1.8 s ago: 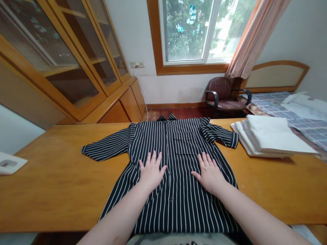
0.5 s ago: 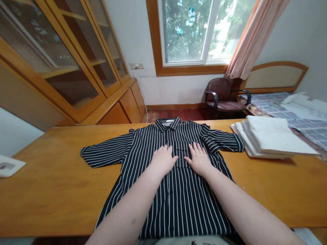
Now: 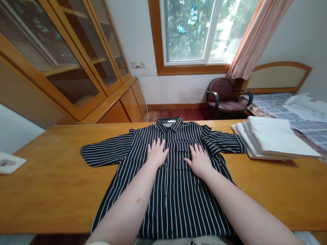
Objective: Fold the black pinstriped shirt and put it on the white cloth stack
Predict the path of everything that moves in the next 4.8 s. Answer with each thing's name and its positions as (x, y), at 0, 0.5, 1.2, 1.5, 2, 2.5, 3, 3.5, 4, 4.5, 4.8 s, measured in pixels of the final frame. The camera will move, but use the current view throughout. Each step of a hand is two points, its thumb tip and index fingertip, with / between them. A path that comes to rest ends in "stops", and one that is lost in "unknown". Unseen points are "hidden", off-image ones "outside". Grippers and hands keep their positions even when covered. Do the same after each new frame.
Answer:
right hand: (185, 157)/(191, 146) (184, 159)/(190, 147) (230, 145)/(237, 146) (228, 138)/(228, 133) (196, 155)/(193, 145) (215, 142)/(215, 146) (210, 146)/(214, 150) (217, 142)/(218, 146) (204, 154)/(205, 141) (211, 148)/(210, 146) (216, 149)/(214, 147)

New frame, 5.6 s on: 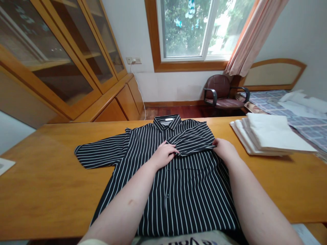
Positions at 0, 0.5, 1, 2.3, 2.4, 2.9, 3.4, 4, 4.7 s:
left hand: (173, 154)/(180, 154) (177, 157)/(181, 156) (173, 151)/(175, 144) (170, 147)/(171, 141) (170, 148)/(171, 142) (171, 148)/(171, 142) (172, 149)/(173, 141) (171, 149)/(173, 144) (146, 135)/(147, 129)
right hand: (214, 149)/(213, 146) (214, 141)/(217, 144) (216, 141)/(219, 145) (203, 169)/(206, 153) (203, 168)/(206, 155) (196, 131)/(199, 125) (195, 131)/(200, 124) (193, 132)/(197, 125) (174, 145)/(176, 136)

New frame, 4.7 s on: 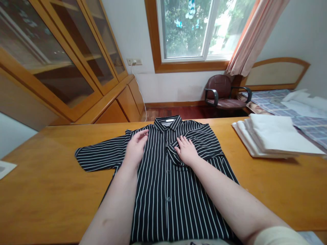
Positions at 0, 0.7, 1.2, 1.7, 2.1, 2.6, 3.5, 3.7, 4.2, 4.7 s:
left hand: (146, 137)/(147, 131) (101, 147)/(101, 145) (147, 151)/(148, 150) (161, 159)/(164, 149) (153, 152)/(158, 147) (131, 144)/(132, 142) (123, 149)/(123, 151) (125, 153)/(122, 156) (127, 144)/(126, 141) unknown

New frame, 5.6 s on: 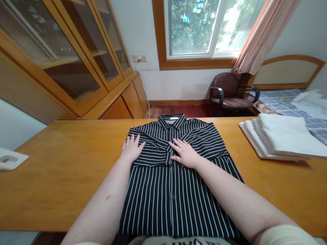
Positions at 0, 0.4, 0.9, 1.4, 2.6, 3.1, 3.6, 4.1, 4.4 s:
right hand: (171, 158)/(169, 143) (170, 157)/(171, 142) (179, 143)/(180, 133) (198, 132)/(202, 126) (190, 132)/(196, 125) (191, 127)/(191, 124) (190, 129)/(194, 121) (195, 125)/(197, 119) (192, 126)/(191, 120)

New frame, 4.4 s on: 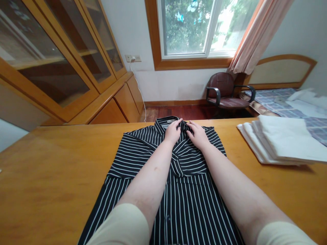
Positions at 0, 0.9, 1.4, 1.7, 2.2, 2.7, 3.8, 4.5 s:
black pinstriped shirt: (172, 184) (170, 183) (170, 183) (170, 184) (171, 184) (172, 182) (173, 186) (177, 189)
left hand: (179, 127)/(182, 119) (163, 129)/(156, 125) (162, 129)/(154, 125) (162, 128)/(153, 124) (157, 125)/(150, 122) (130, 136)/(130, 128) (147, 150)/(148, 141) (125, 143)/(130, 140)
right hand: (188, 130)/(188, 124) (187, 134)/(192, 126) (188, 133)/(193, 126) (187, 131)/(193, 125) (189, 132)/(193, 124) (211, 131)/(212, 125) (205, 147)/(203, 144) (237, 134)/(232, 134)

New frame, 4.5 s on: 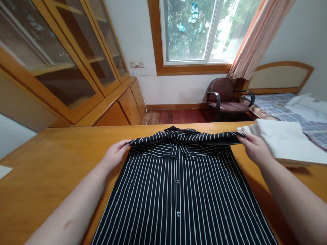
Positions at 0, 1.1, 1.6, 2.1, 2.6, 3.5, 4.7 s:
left hand: (130, 144)/(134, 141) (146, 143)/(150, 140) (143, 153)/(145, 149) (138, 161)/(136, 163) (148, 148)/(146, 139) (167, 149)/(162, 134) (132, 141)/(128, 147)
right hand: (236, 136)/(231, 136) (218, 140)/(214, 138) (221, 153)/(218, 152) (231, 158)/(229, 159) (208, 150)/(209, 139) (189, 153)/(191, 135) (218, 137)/(223, 144)

